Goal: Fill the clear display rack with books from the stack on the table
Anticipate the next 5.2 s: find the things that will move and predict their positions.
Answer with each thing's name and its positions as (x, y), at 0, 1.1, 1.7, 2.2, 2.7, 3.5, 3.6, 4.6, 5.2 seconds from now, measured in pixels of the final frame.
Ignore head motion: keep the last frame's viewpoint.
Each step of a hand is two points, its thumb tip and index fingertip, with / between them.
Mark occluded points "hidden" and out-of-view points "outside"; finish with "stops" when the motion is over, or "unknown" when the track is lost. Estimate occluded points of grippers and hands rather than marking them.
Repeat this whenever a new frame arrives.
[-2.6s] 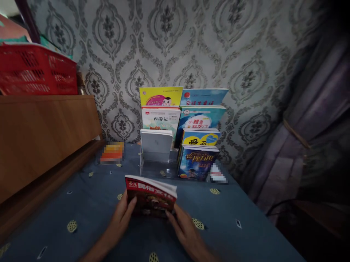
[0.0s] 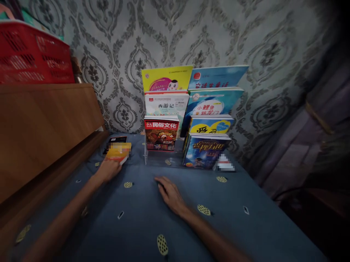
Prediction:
orange and yellow book: (117, 154) (158, 218) (164, 235) (169, 256) (174, 250) (169, 201) (169, 200) (164, 145) (162, 143)
left hand: (121, 165)/(118, 169) outside/(165, 238) outside/(146, 239) outside outside/(160, 239) (143, 199)/(146, 183) (145, 202)/(149, 186) (149, 147)/(150, 137) (150, 146)/(151, 136)
right hand: (159, 186)/(153, 179) (161, 198)/(161, 185) outside/(171, 225) outside outside/(189, 246) (186, 205)/(179, 189) (185, 207)/(178, 191) (178, 150)/(175, 146) (174, 148)/(172, 144)

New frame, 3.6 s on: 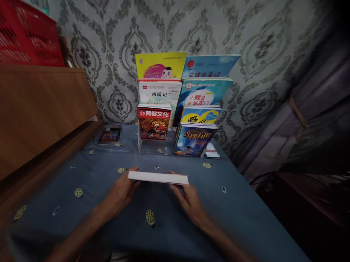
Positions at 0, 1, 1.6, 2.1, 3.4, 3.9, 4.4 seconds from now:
orange and yellow book: (158, 179) (156, 131) (155, 131) (154, 137) stops
black animal kingdom book (动物王国): (110, 135) (110, 135) (110, 135) (110, 135) (110, 135) (114, 155) (120, 181)
left hand: (137, 181)/(140, 168) (142, 134)/(143, 125) (143, 133)/(144, 124) (141, 132)/(141, 128) (115, 141)/(115, 141) (119, 162)/(116, 165) (122, 174)/(123, 163)
right hand: (172, 185)/(167, 173) (169, 137)/(166, 132) (166, 136)/(165, 132) (165, 138)/(164, 133) (160, 160)/(161, 147) (155, 167)/(153, 156) (147, 174)/(142, 166)

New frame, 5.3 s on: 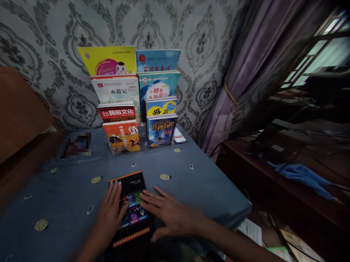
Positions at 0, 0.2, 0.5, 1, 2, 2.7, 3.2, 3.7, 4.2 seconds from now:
black animal kingdom book (动物王国): (130, 209) (133, 215) (130, 220) (125, 175) (124, 139) stops
red and black landmarks book (名胜典故): (77, 146) (77, 146) (77, 146) (77, 146) (77, 146) (77, 146) (76, 147) (79, 157) (107, 209)
left hand: (125, 202)/(121, 185) (125, 205)/(122, 187) (115, 226)/(125, 204) (107, 181)/(112, 177) (109, 139)/(110, 138) (97, 146)/(93, 145) (92, 152)/(91, 150) (84, 164)/(87, 163) (96, 177)/(95, 169)
right hand: (150, 239)/(137, 201) (162, 254)/(141, 218) (151, 235)/(139, 222) (145, 171)/(139, 165) (138, 138)/(135, 131) (138, 140)/(136, 131) (138, 149)/(138, 137) (137, 162)/(134, 151) (132, 168)/(126, 160)

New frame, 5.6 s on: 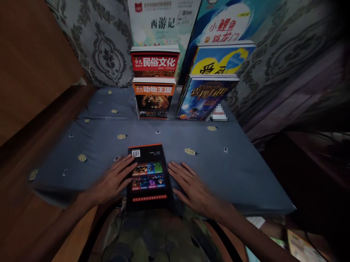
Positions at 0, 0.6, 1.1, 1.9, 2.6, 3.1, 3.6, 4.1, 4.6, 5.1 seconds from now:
red and black landmarks book (名胜典故): (148, 177) (148, 173) (142, 134) (145, 129) (157, 92) (155, 94) (154, 96) stops
left hand: (130, 179)/(138, 163) (125, 182)/(134, 167) (130, 138)/(133, 141) (134, 131)/(134, 134) (141, 99)/(138, 95) (139, 83)/(135, 67) (138, 89)/(134, 71) (139, 77)/(134, 62) (133, 73)/(139, 69) (135, 74)/(133, 78)
right hand: (174, 187)/(165, 169) (178, 179)/(172, 164) (162, 145)/(158, 146) (166, 137)/(162, 140) (173, 103)/(172, 95) (171, 111)/(167, 104) (168, 113)/(169, 102) (169, 77)/(170, 73) (175, 75)/(171, 73) (174, 76)/(171, 73)

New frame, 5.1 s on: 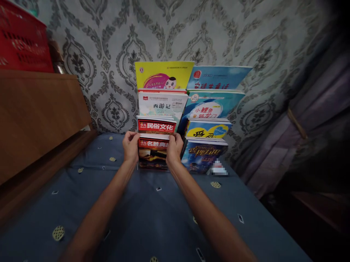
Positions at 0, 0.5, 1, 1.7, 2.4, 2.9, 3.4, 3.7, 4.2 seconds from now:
left hand: (138, 135)/(137, 137) (138, 134)/(139, 127) (138, 127)/(140, 128) (142, 139)/(144, 133) (136, 143)/(138, 138) (138, 147)/(142, 146) (156, 158)/(156, 146) (190, 163)/(182, 145) (190, 162)/(183, 144)
right hand: (172, 137)/(168, 133) (171, 136)/(168, 129) (171, 135)/(168, 130) (176, 137)/(171, 134) (171, 149)/(169, 141) (168, 153)/(170, 142) (189, 159)/(189, 148) (220, 162)/(223, 154) (215, 162)/(215, 152)

